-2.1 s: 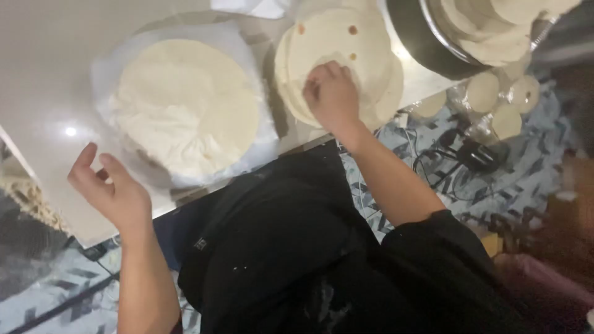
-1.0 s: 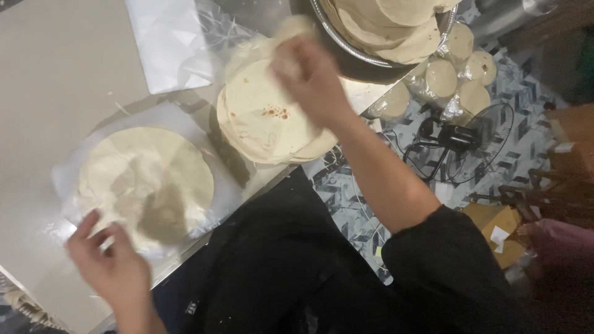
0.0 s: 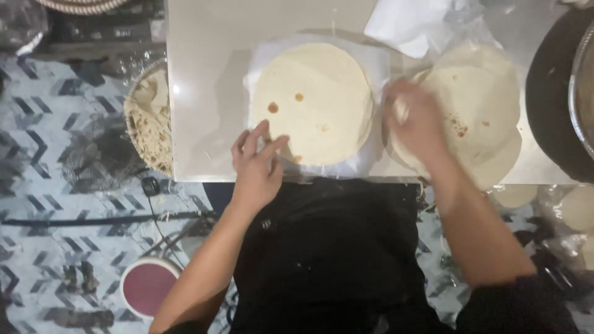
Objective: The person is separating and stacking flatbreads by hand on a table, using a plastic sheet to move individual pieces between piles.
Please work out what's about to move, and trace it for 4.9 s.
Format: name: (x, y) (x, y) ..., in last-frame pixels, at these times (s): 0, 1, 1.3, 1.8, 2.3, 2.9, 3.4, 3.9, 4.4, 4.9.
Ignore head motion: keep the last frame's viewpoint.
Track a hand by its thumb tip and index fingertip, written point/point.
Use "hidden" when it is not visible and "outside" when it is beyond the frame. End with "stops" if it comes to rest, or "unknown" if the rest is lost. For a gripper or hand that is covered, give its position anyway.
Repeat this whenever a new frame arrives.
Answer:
flatbread with clustered brown spots: (464, 116) (464, 116) (464, 116) (464, 116) (450, 99) (591, 111) (326, 200) (292, 90) (279, 94) (279, 94)
clear plastic sheet: hidden (366, 65) (327, 85) (314, 97) (314, 97) (314, 97) (314, 97) hidden hidden hidden
left hand: (274, 162)/(284, 139) (309, 80)/(289, 79) (269, 84)/(245, 57) (266, 119)/(241, 96) (259, 123)/(232, 94) (234, 124)/(207, 98) (297, 176)/(298, 166) (273, 144)/(278, 136) (263, 165)/(272, 148) (254, 150)/(254, 133)
right hand: (387, 108)/(383, 97) (439, 27)/(416, 26) (373, 135)/(372, 135) (409, 128)/(421, 115) (407, 129)/(414, 122) outside (400, 176)/(404, 179) (358, 134)/(355, 140) (394, 32)/(406, 19) (393, 19)/(400, 22)

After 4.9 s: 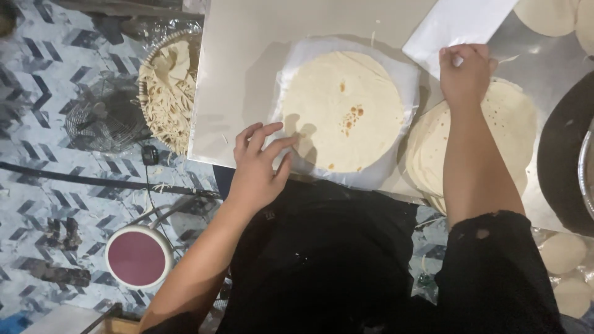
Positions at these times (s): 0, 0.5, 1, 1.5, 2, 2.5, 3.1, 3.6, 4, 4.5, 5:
clear plastic sheet: (459, 32) (540, 40) (359, 118) (359, 119) (346, 131) (328, 123) (314, 99) (361, 77) (356, 106) (400, 75) (359, 104)
clear plastic sheet: hidden hidden hidden hidden hidden (443, 75) (538, 78) stops
left hand: (289, 156)/(294, 140) (293, 163)/(296, 146) (302, 151)/(315, 150) (320, 169)/(325, 170) (320, 179)/(324, 177) (288, 157)/(278, 171) (298, 113)/(290, 97) (314, 82)/(323, 73) (302, 103)/(289, 87) (322, 39)/(329, 33) (301, 94)/(301, 75)
right hand: (442, 54)/(448, 58) (513, 51)/(525, 35) (336, 177)/(336, 164) (321, 195)/(336, 153) (323, 199)/(336, 158) (523, 61)/(504, 55) (491, 103)/(523, 93) (422, 103)/(429, 104) (404, 148)/(401, 152) (478, 94)/(480, 95) (406, 148)/(399, 150)

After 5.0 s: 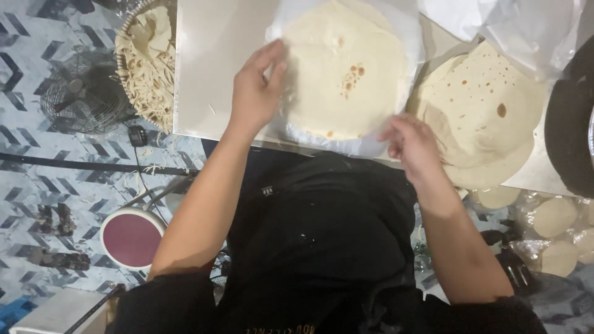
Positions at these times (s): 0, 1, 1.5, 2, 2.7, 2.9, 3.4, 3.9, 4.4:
speckled flatbread with one large oval spot: (483, 102) (491, 102) (566, 108) (418, 206) (337, 64) stops
clear plastic sheet: (532, 33) (532, 33) (532, 33) (532, 33) (532, 33) (522, 25) (505, 65) (374, 51) (331, 59)
left hand: (282, 65)/(282, 44) (251, 75)/(247, 61) (267, 78)/(265, 63) (359, 170)/(363, 157) (275, 132)/(296, 112) (259, 117)/(271, 92) (372, 83)/(341, 24) (304, 21)/outside (269, 51)/(249, 22)
right hand: (396, 119)/(388, 122) (430, 123)/(434, 121) (569, 113)/(566, 110) (566, 169)/(549, 165) (438, 84)/(448, 71) (500, 52)/(578, 22) (564, 24)/(553, 22) (456, 15)/(438, 18) (398, 46)/(406, 53)

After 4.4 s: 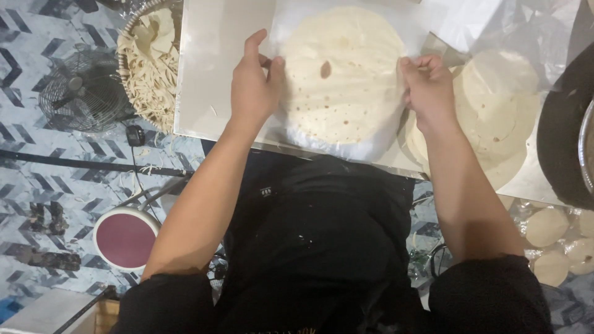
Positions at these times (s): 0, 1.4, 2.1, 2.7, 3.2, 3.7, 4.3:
pale flatbread with small spots: (483, 116) (477, 124) (403, 157) (345, 77) stops
clear plastic sheet: (343, 72) (360, 69) (360, 69) hidden hidden hidden hidden
clear plastic sheet: (524, 42) (524, 42) (524, 42) (524, 42) (525, 41) (453, 85) (363, 83)
left hand: (279, 60)/(261, 32) (360, 119)/(365, 84) (354, 139)/(358, 125) (288, 127)/(310, 114) (290, 119)/(305, 92) (375, 59)/(361, 30) (333, 59)/(310, 56)
right hand: (405, 60)/(413, 67) (468, 133)/(471, 126) (495, 155)/(496, 140) (416, 120)/(436, 93) (520, 69)/(513, 69) outside (366, 119)/(394, 76)

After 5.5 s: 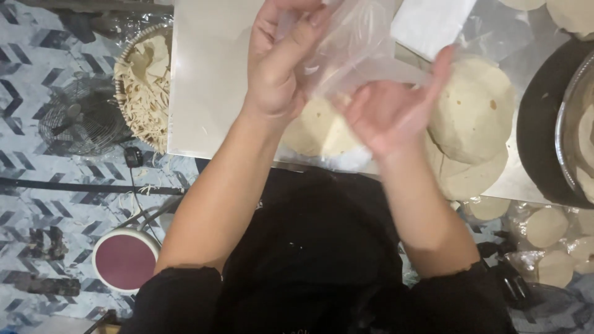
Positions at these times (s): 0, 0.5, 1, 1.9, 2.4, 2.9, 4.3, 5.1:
flatbread with one round brown spot: (471, 108) (471, 108) (471, 108) (480, 96) (503, 87) (430, 163) (328, 87) (328, 87)
clear plastic sheet: (357, 51) (331, 72) (332, 86) (332, 86) (332, 86) (332, 86) hidden hidden
clear plastic sheet: hidden hidden hidden hidden hidden hidden (441, 44) (471, 42)
left hand: (311, 22)/(312, 11) (274, 80)/(261, 61) (271, 117)/(245, 100) (337, 106)/(331, 83) (338, 105)/(332, 82) (386, 163)/(383, 99) (357, 44)/(339, 26) (421, 25)/(406, 25)
right hand: (448, 56)/(364, 35) (380, 83)/(406, 61) (400, 108)/(415, 90) (436, 99)/(443, 98) (484, 106)/(484, 100) (458, 203)/(453, 192) outside (557, 11)/(539, 6)

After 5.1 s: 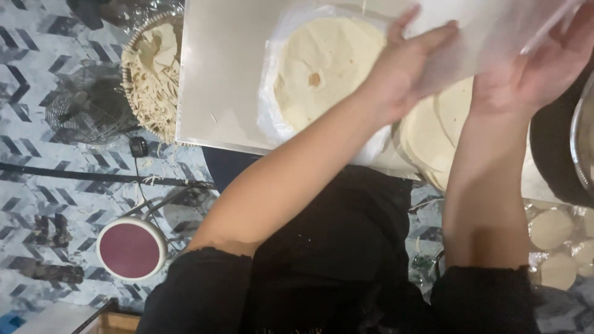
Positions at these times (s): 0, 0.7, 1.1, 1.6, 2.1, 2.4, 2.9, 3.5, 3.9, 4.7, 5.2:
flatbread with scattered brown spots: (457, 109) (457, 109) (457, 109) (484, 102) (487, 105) (529, 113) (468, 102) (336, 81) (328, 91) stops
clear plastic sheet: (492, 39) (345, 82) (340, 91) (341, 84) (341, 84) (341, 84) (341, 84) hidden hidden hidden hidden
translucent plastic sheet: hidden hidden hidden hidden hidden hidden hidden (447, 29) (446, 22) (507, 25) (372, 85)
left hand: (440, 19)/(423, 20) (287, 79)/(256, 40) (289, 87)/(259, 57) (351, 99)/(351, 70) (352, 99)/(352, 69) (351, 101)/(350, 72) (384, 160)/(385, 102) (282, 112)/(308, 103) (337, 117)/(328, 79) (342, 111)/(329, 72) (308, 129)/(315, 130)
right hand: (583, 10)/(565, 4) (390, 121)/(389, 128) (400, 133)/(398, 139) (449, 115)/(454, 114) (458, 112)/(459, 111) (505, 123)/(512, 126) unknown

